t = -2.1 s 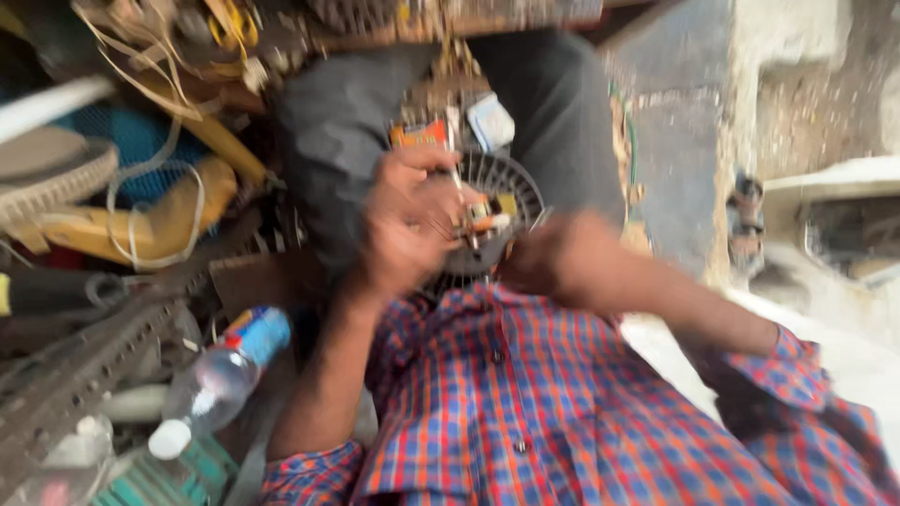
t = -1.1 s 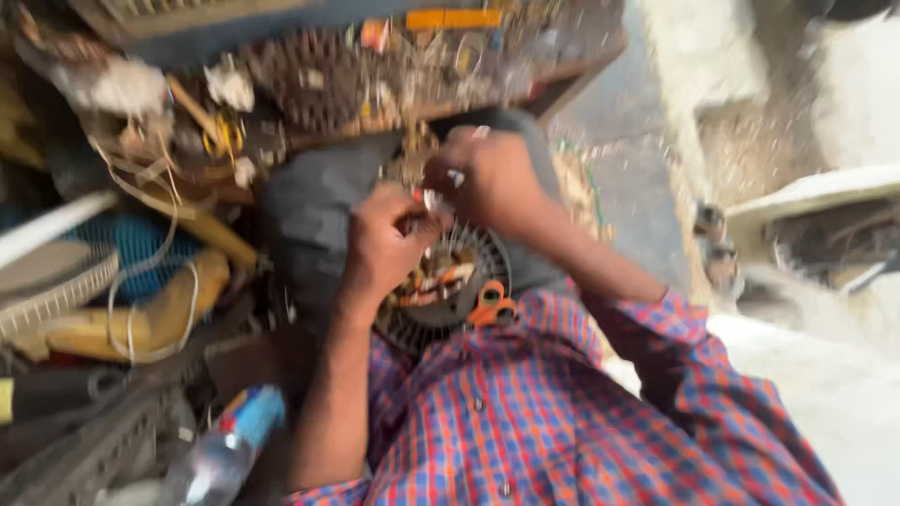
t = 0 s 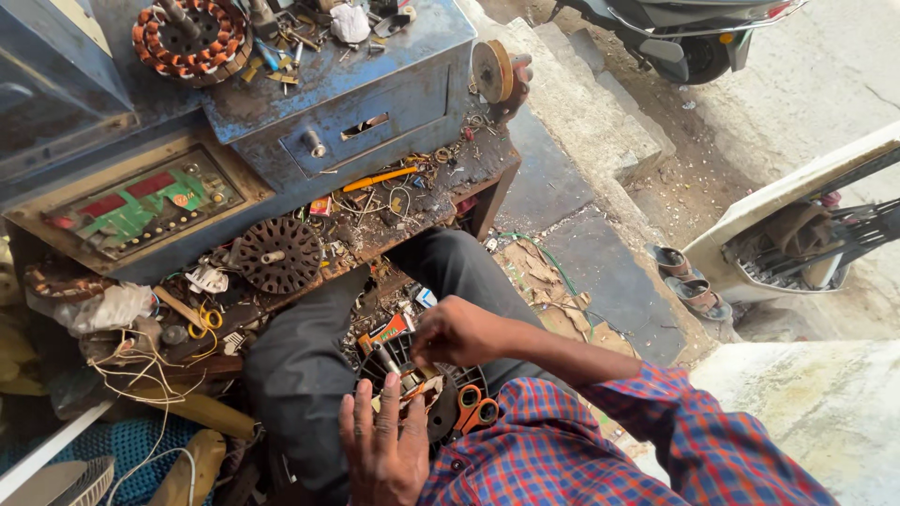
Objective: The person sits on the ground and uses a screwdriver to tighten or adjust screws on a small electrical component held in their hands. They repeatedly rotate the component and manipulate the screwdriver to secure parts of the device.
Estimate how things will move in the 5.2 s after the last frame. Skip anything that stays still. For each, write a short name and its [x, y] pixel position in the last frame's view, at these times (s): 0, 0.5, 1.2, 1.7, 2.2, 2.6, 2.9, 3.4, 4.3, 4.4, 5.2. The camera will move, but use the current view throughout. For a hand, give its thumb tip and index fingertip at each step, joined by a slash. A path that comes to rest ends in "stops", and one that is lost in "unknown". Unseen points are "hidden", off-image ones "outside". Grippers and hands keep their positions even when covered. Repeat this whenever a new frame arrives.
copper-wound fan stator with metal shaft: [409, 385] [404, 398] [398, 394] [401, 386] [403, 393] [402, 397] [404, 392] [392, 393] [395, 386] [403, 381] [395, 391]
left hand: [423, 416]/[417, 397] [353, 372]/[354, 366] [394, 351]/[383, 347] [388, 388]/[385, 385] [410, 411]/[408, 399] [391, 367]/[386, 356] [412, 408]/[407, 398] [389, 361]/[391, 354] [407, 404]/[401, 392] [392, 383]/[387, 383] [389, 346]/[379, 345]
right hand: [419, 366]/[415, 361] [455, 433]/[458, 425] [390, 325]/[385, 319] [399, 324]/[402, 310] [455, 363]/[451, 358] [418, 333]/[420, 321] [450, 340]/[456, 332] [427, 424]/[423, 420] [426, 347]/[427, 338] [401, 329]/[403, 319] [392, 335]/[399, 327]

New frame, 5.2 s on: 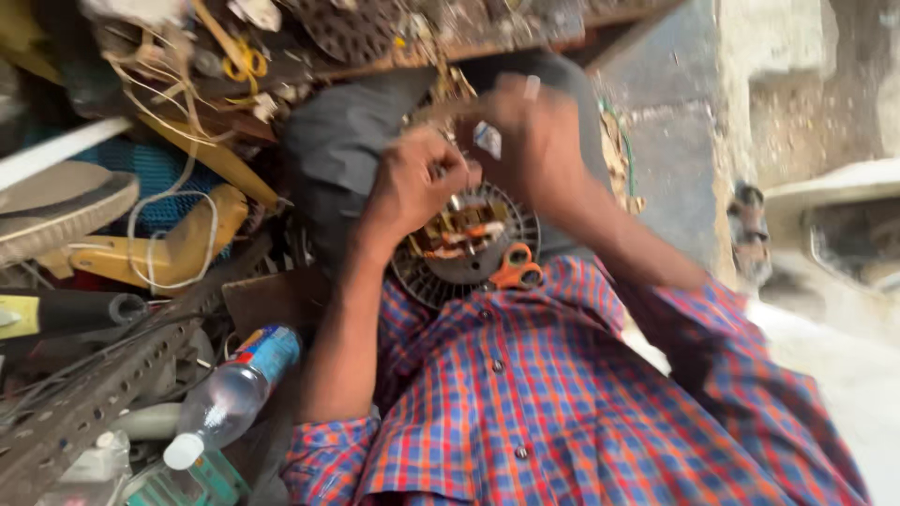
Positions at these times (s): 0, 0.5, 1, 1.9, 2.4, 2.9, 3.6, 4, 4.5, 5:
copper-wound fan stator with metal shaft: [460, 231] [466, 233] [469, 222] [464, 231] [472, 227] [476, 223] [478, 212] [470, 234] [478, 225] [466, 225]
left hand: [470, 179]/[459, 173] [456, 206]/[453, 200] [471, 254]/[474, 246] [479, 177]/[464, 168] [471, 206]/[463, 199] [477, 253]/[479, 246] [469, 235]/[468, 226] [464, 205]/[465, 198] [473, 229]/[470, 223] [477, 255]/[480, 246]
right hand: [471, 168]/[482, 161] [477, 165]/[480, 157] [501, 185]/[507, 176] [483, 170]/[489, 165] [486, 156]/[491, 146] [503, 195]/[505, 186] [495, 170]/[502, 160] [504, 290]/[490, 276] [474, 173]/[482, 163] [515, 203]/[511, 195]

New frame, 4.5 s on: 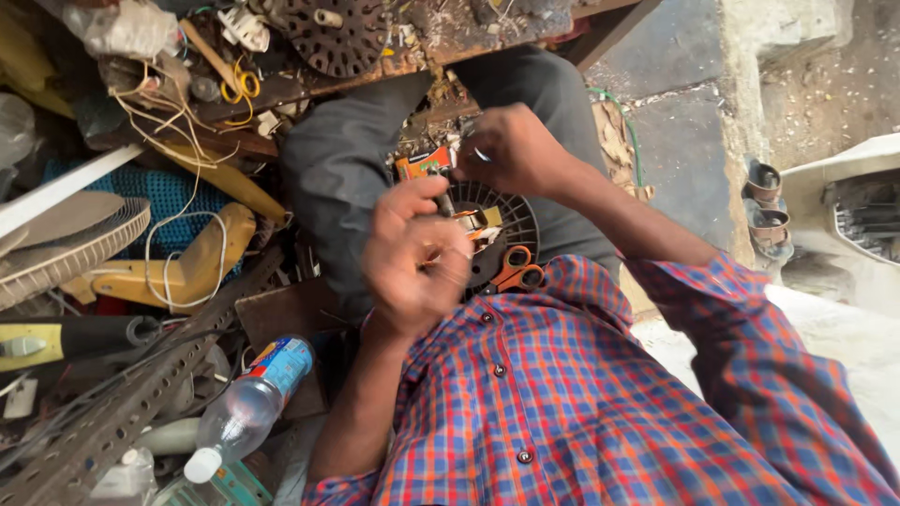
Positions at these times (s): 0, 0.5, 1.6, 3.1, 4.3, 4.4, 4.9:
left hand: [462, 234]/[459, 228] [468, 259]/[471, 250] [475, 256]/[470, 255] [458, 163]/[446, 162] [449, 186]/[444, 181] [467, 179]/[456, 172] [449, 199]/[440, 198]
right hand: [464, 174]/[471, 164] [506, 203]/[501, 195] [485, 193]/[487, 183] [461, 159]/[461, 149] [465, 151]/[471, 145] [470, 182]/[472, 172] [462, 159]/[468, 148]

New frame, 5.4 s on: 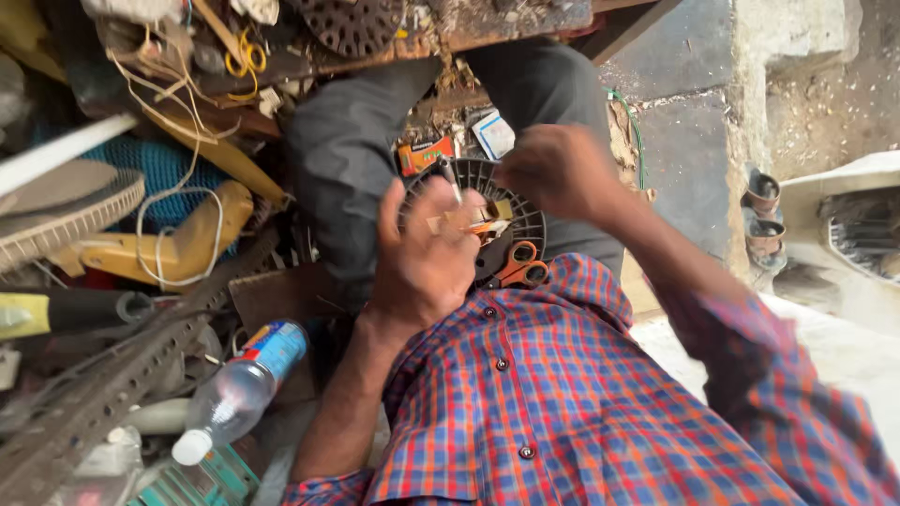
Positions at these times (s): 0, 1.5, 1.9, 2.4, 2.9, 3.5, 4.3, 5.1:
copper-wound fan stator with metal shaft: [470, 221] [464, 234] [473, 212] [475, 222] [466, 230] [463, 231] [469, 253] [478, 256]
left hand: [469, 257]/[471, 241] [476, 183]/[460, 172] [467, 245]/[466, 231] [461, 245]/[457, 222] [461, 195]/[465, 186] [465, 193]/[471, 183] [477, 270]/[446, 218] [478, 271]/[454, 224]
right hand: [499, 183]/[506, 172] [483, 165]/[480, 150] [494, 177]/[500, 169] [524, 220]/[519, 214] [514, 274]/[508, 268] [501, 275]/[489, 272] [516, 243]/[497, 212] [500, 280]/[485, 239]

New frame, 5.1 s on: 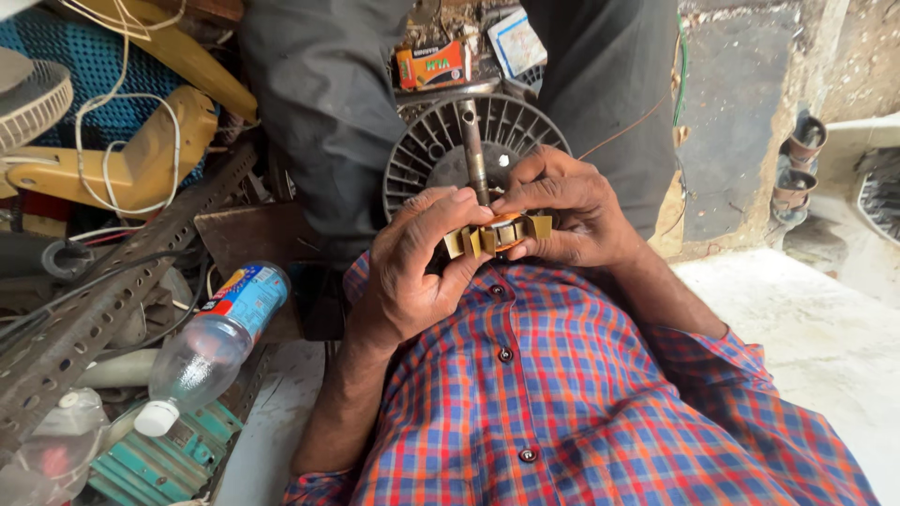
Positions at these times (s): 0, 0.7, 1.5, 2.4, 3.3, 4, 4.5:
copper-wound fan stator with metal shaft: [494, 233] [494, 187] [478, 191] [488, 192] [481, 196] [464, 195] [481, 193]
thin copper wire: [619, 134] [669, 96] hidden hidden hidden hidden hidden
left hand: [492, 250]/[469, 200] [483, 201]/[473, 189] [464, 145]/[468, 132] [480, 225]/[488, 210] [509, 119]/[473, 97] [493, 130]/[482, 117] [497, 118]/[485, 100]
right hand: [517, 261]/[504, 208] [521, 174]/[514, 156] [526, 254]/[520, 241] [542, 143]/[549, 131] [514, 74]/[512, 59] [509, 183]/[516, 183] [507, 92]/[502, 78]

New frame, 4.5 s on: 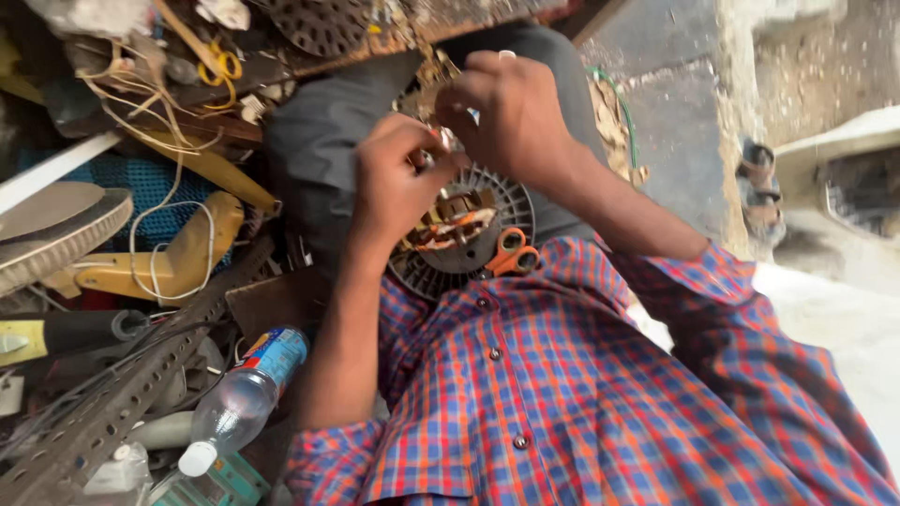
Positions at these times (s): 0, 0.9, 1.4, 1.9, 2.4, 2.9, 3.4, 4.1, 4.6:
left hand: [453, 163]/[443, 152] [449, 216]/[450, 202] [433, 169]/[435, 159] [464, 157]/[453, 134] [458, 231]/[460, 217] [458, 171]/[444, 162] [471, 158]/[455, 153] [463, 156]/[456, 148] [447, 166]/[439, 169]
right hand: [461, 148]/[455, 138] [512, 257]/[490, 242] [482, 251]/[476, 243] [456, 159]/[459, 152] [505, 194]/[497, 191] [473, 243]/[460, 236] [456, 122]/[461, 118] [460, 159]/[474, 150] [458, 122]/[459, 113]

